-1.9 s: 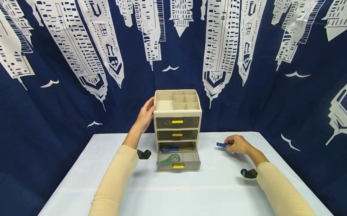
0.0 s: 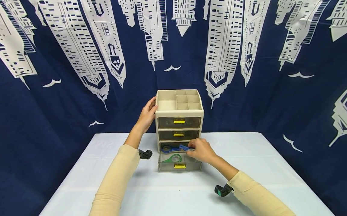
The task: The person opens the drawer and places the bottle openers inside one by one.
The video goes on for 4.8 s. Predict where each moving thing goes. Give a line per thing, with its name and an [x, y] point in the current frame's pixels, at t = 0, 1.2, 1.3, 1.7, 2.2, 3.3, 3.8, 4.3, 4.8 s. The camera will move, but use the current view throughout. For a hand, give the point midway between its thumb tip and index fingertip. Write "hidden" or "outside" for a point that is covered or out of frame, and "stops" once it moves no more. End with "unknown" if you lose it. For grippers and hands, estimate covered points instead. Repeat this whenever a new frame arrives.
translucent gray drawer with gold handle: [179, 160] [179, 160] [179, 160] [180, 160] [180, 157] [179, 154] [179, 151] stops
right hand: [191, 150] [183, 171] [181, 174] [182, 168] [182, 163] [182, 158] [182, 154] [181, 153] [181, 151]

